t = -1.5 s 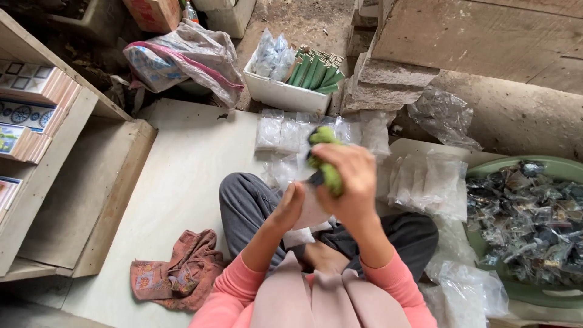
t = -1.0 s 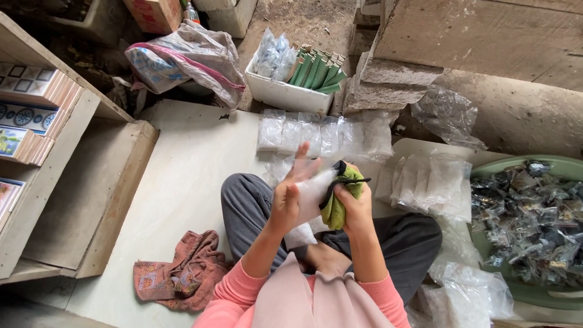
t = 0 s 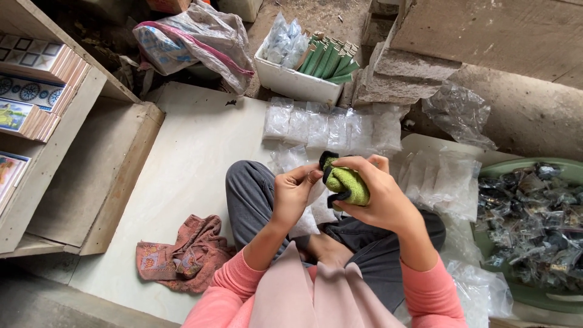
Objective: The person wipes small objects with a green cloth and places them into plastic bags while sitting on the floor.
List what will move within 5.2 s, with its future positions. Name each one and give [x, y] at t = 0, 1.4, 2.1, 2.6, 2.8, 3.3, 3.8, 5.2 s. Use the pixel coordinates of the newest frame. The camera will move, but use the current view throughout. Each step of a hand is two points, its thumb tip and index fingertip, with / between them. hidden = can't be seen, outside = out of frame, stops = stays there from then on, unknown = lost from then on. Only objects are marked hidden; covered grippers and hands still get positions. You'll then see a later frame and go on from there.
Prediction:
green cloth with black trim: [345, 182] [337, 198] [330, 192] [333, 198] [331, 200] [345, 210] [397, 188] [215, 189]
clear packet of white pieces: [316, 191] [311, 204] [304, 202] [307, 200] [307, 199] [313, 207] [325, 195] [201, 189]
left hand: [319, 168]/[322, 163] [329, 168]/[337, 176] [315, 182]/[319, 174] [320, 183]/[323, 181] [317, 180]/[321, 176] [322, 186]/[325, 184] [314, 166]/[324, 161] [214, 202]/[197, 197]
right hand: [338, 198]/[336, 162] [335, 209]/[331, 176] [325, 201]/[320, 174] [333, 209]/[316, 169] [329, 213]/[318, 164] [333, 211]/[321, 177] [415, 177]/[400, 158] [211, 199]/[215, 184]

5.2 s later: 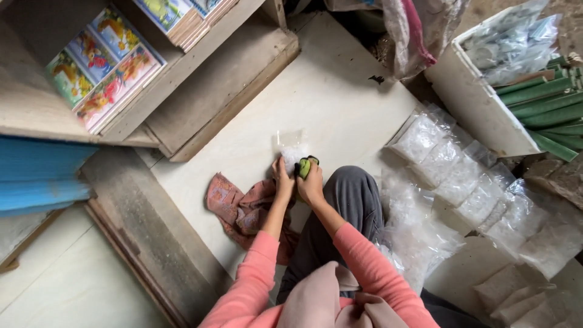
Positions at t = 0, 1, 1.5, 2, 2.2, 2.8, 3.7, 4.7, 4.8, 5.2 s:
green cloth with black trim: [306, 167] [423, 306] [415, 312] [334, 213] [328, 190] [368, 264] [421, 290] [342, 185] [333, 181] [303, 190]
small bunch of clear white-filled packets: hidden [387, 269] [402, 270] [292, 164] [269, 150] [274, 146] [274, 146] hidden hidden hidden
large bunch of clear white-filled packets: [412, 223] [412, 223] [412, 223] [412, 223] [412, 223] [412, 223] [410, 226] [282, 152] [263, 160] [261, 165]
left hand: [295, 170]/[283, 155] [400, 250]/[387, 235] [418, 261]/[416, 253] [279, 153]/[280, 153] [265, 145]/[261, 149] [286, 154]/[274, 144] [421, 198]/[404, 183] [248, 125]/[241, 129] [231, 133]/[226, 138] [237, 154]/[221, 166]
right hand: [298, 175]/[308, 160] [413, 274]/[437, 257] [404, 281]/[411, 267] [292, 180]/[300, 160] [281, 165]/[289, 154] [349, 223]/[334, 218] [451, 246]/[433, 247] [295, 150]/[317, 141] [269, 151]/[293, 145] [266, 159]/[299, 147]

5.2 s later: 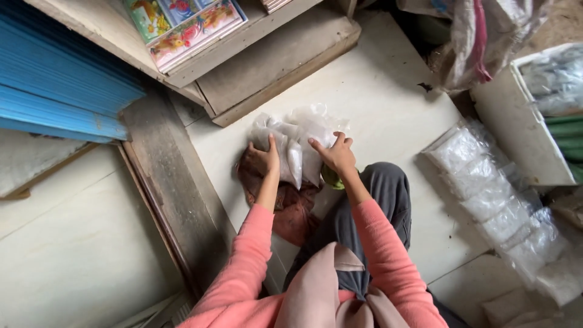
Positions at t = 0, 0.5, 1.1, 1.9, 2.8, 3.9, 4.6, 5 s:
green cloth with black trim: [333, 177] [388, 229] [416, 294] [478, 250] [545, 239] [508, 240] [516, 256] [520, 240]
clear packet of white pieces: [451, 149] [451, 149] [451, 149] [451, 149] [479, 123] [533, 173] [516, 193] [534, 190]
left hand: [270, 134]/[251, 143] [385, 248]/[391, 205] [420, 298]/[422, 279] [463, 175]/[456, 174] [467, 135]/[467, 127] [477, 187]/[510, 175] [475, 213]/[505, 210] [447, 193]/[482, 206]
right hand: [307, 140]/[335, 136] [417, 220]/[413, 204] [424, 300]/[432, 308] [526, 252]/[498, 228] outside/[578, 223] [496, 225]/[516, 213] [504, 250]/[525, 244] [477, 233]/[499, 222]

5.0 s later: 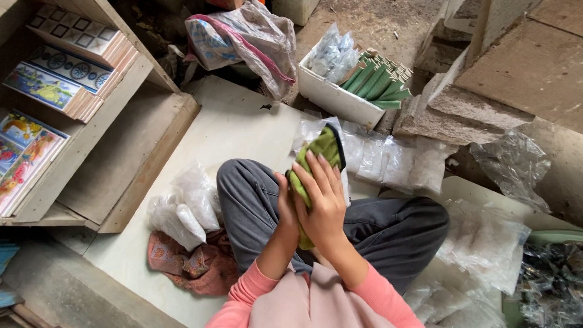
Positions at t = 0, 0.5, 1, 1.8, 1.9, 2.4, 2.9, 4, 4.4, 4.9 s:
green cloth with black trim: [317, 169] [337, 189] [331, 195] [324, 190] [308, 190] [331, 190] [334, 192] [371, 186] [342, 195] [338, 215]
clear packet of white pieces: [326, 132] [314, 164] [311, 164] [311, 183] [333, 168] [306, 177] [308, 181] [322, 183] [320, 202] [315, 220]
left hand: [275, 168]/[303, 163] [305, 181]/[318, 166] [290, 163]/[303, 145] [300, 178]/[320, 164] [296, 177]/[319, 162] [269, 167]/[303, 138] [274, 167]/[296, 140] [328, 176]/[346, 177] [327, 194]/[331, 202] [325, 200]/[322, 223]
right hand: [296, 182]/[292, 165] [348, 155]/[346, 131] [319, 198]/[332, 164] [321, 184]/[324, 152] [294, 195]/[292, 165] [331, 202]/[341, 172] [339, 192]/[326, 194] [365, 213]/[368, 167] [343, 204]/[342, 188] [335, 216]/[333, 205]

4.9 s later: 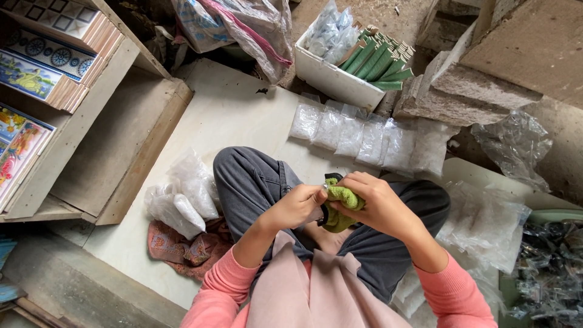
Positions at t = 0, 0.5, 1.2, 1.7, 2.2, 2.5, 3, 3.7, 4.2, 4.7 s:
green cloth with black trim: [340, 202] [337, 203] [333, 197] [345, 200] [345, 192] [345, 194] [359, 197] [328, 164] [310, 159] [325, 192]
clear packet of white pieces: [315, 208] [313, 204] [310, 207] [312, 212] [317, 192] [337, 187] [327, 211] [308, 191] [296, 182] [306, 168]
left hand: [325, 187]/[323, 211] [330, 195]/[328, 209] [323, 186]/[321, 202] [321, 178]/[328, 204] [295, 171]/[329, 145] [297, 196]/[346, 152] [321, 169]/[355, 174] [289, 171]/[315, 146] [281, 161]/[308, 146] [264, 146]/[287, 127]
right hand: [336, 204]/[335, 192] [326, 208]/[324, 195] [324, 200]/[321, 189] [331, 202]/[339, 196] [352, 207]/[359, 171] [318, 206]/[348, 172] [339, 184]/[345, 180] [323, 172]/[329, 143] [302, 170]/[305, 138] [346, 171]/[337, 160]

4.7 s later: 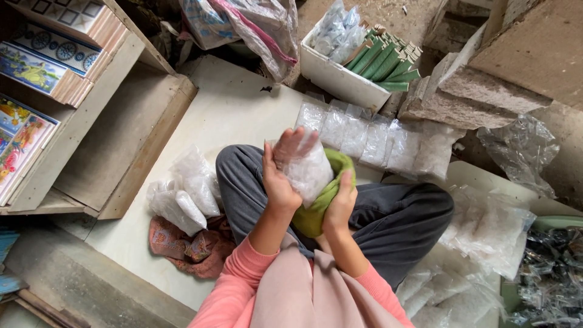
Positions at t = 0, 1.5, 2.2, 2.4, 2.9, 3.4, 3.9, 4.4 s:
green cloth with black trim: [326, 193] [224, 193] [325, 150] [321, 149] [316, 152] [310, 157] [315, 199] [333, 206]
clear packet of white pieces: [307, 169] [183, 213] stops
clear packet of white pieces: [311, 117] [311, 117] [311, 117] [311, 117] [322, 121] [319, 122] [302, 164] [312, 182]
left hand: [265, 146]/[289, 128] [191, 208]/[148, 220] [306, 123]/[301, 118] [304, 126]/[301, 123] [319, 126]/[313, 123] [298, 139]/[325, 140] [285, 171]/[303, 163] [301, 197]/[313, 176]
right hand: [347, 173]/[339, 162] [215, 170]/[219, 174] [336, 121]/[328, 127] [321, 119]/[322, 129] [318, 129]/[317, 134] [301, 171]/[302, 147] [310, 199]/[329, 167] [338, 170]/[339, 139]

